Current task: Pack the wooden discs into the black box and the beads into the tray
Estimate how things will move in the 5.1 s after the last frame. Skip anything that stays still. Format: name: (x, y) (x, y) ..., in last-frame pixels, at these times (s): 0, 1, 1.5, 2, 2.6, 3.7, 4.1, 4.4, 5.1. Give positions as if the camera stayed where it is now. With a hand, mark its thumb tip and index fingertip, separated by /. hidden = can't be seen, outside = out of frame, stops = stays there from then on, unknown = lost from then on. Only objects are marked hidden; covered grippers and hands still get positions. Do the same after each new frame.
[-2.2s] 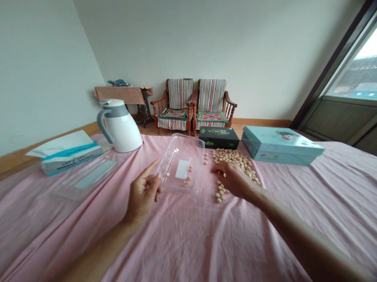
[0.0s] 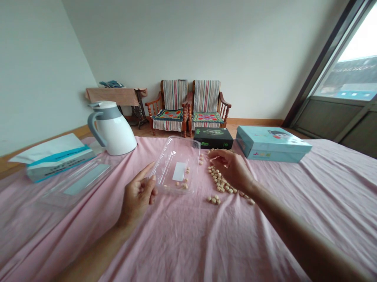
left hand: (157, 177)/(153, 163) (158, 175)/(155, 164) (159, 176)/(156, 165) (155, 175)/(149, 162) (209, 206)/(216, 205) (217, 207)/(219, 207) (208, 175)/(212, 170) (217, 202)/(223, 202) (204, 170)/(210, 163)
right hand: (215, 162)/(208, 159) (216, 164)/(213, 163) (209, 167)/(208, 171) (223, 192)/(231, 204) (250, 177)/(261, 192) (247, 178)/(256, 191) stops

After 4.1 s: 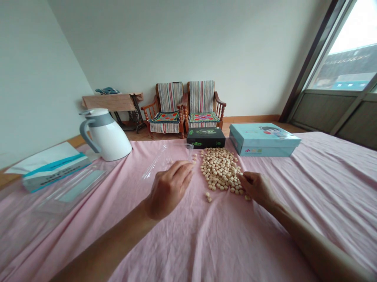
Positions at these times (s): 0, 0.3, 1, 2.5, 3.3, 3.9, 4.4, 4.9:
left hand: (193, 174)/(198, 169) (207, 200)/(213, 200) (191, 169)/(198, 162) (218, 185)/(220, 188) (195, 195)/(204, 189) (193, 206)/(204, 200) (193, 201)/(199, 199) (210, 193)/(215, 188)
right hand: (237, 175)/(246, 187) (237, 175)/(247, 187) (237, 174)/(246, 188) (238, 174)/(236, 176) (232, 181)/(228, 181) (227, 189)/(219, 187) (224, 190)/(216, 190) (226, 187)/(221, 189)

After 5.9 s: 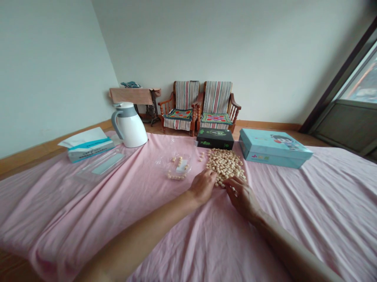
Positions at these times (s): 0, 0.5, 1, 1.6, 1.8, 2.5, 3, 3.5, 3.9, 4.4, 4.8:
left hand: (215, 180)/(217, 182) (211, 169)/(214, 168) (214, 177)/(217, 180) (210, 172)/(215, 173) (202, 155)/(204, 155) (213, 181)/(217, 183) (203, 153)/(205, 150) (206, 172)/(210, 173) (207, 158)/(209, 158) (172, 150)/(174, 149) (162, 154)/(163, 149)
right hand: (227, 185)/(222, 185) (227, 185)/(222, 186) (228, 184)/(223, 185) (228, 183)/(224, 185) (228, 184)/(223, 185) (228, 184)/(223, 186) (227, 184)/(223, 187) (227, 184)/(224, 187) (227, 184)/(224, 187) (227, 185)/(222, 186) (222, 189)/(212, 186)

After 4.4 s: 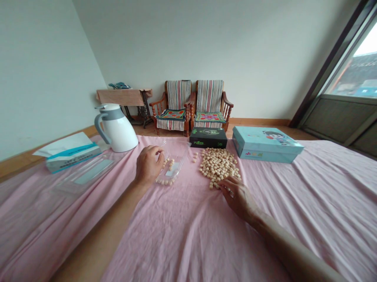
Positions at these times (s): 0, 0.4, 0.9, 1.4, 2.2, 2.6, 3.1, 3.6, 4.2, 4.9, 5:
left hand: (162, 153)/(165, 152) (152, 158)/(153, 153) (150, 162)/(148, 155) (153, 162)/(152, 156) (155, 160)/(158, 160) (164, 165)/(164, 173) (164, 165)/(162, 175) stops
right hand: (222, 186)/(217, 188) (217, 191)/(207, 189) (215, 192)/(213, 195) (205, 172)/(202, 172) (215, 183)/(213, 189) (196, 151)/(192, 151) (218, 171)/(214, 173) (199, 153)/(198, 151) (211, 164)/(208, 165) (198, 150)/(194, 150) (202, 157)/(199, 158)

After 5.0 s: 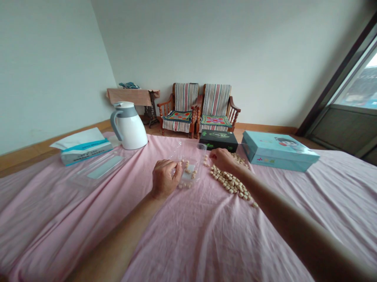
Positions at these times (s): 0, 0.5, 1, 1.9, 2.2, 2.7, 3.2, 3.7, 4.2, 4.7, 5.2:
left hand: (180, 164)/(177, 175) (179, 164)/(177, 174) (180, 164)/(178, 174) (180, 164)/(177, 174) (179, 164)/(177, 174) (180, 164)/(177, 175) (183, 166)/(181, 174) (195, 178)/(200, 175) (220, 206)/(232, 201) (217, 173)/(220, 175) (222, 162)/(223, 163)
right hand: (215, 158)/(211, 160) (214, 156)/(211, 156) (215, 168)/(213, 171) (219, 169)/(215, 171) (219, 178)/(216, 179) (211, 155)/(208, 155) (218, 176)/(215, 177) (218, 152)/(214, 151) (241, 171)/(236, 171) (243, 171)/(239, 176) (241, 172)/(237, 173)

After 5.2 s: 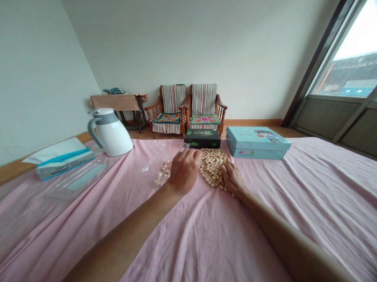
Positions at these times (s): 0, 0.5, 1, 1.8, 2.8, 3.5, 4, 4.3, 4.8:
clear plastic tray: (164, 164) (165, 161) (171, 159) (176, 154) stops
left hand: (198, 160)/(200, 161) (183, 161)/(183, 159) (169, 170)/(168, 174) (199, 176)/(204, 179) (201, 171)/(203, 174) (194, 158)/(198, 158) (203, 177)/(206, 177) (203, 175)/(205, 176) (201, 166)/(203, 168)

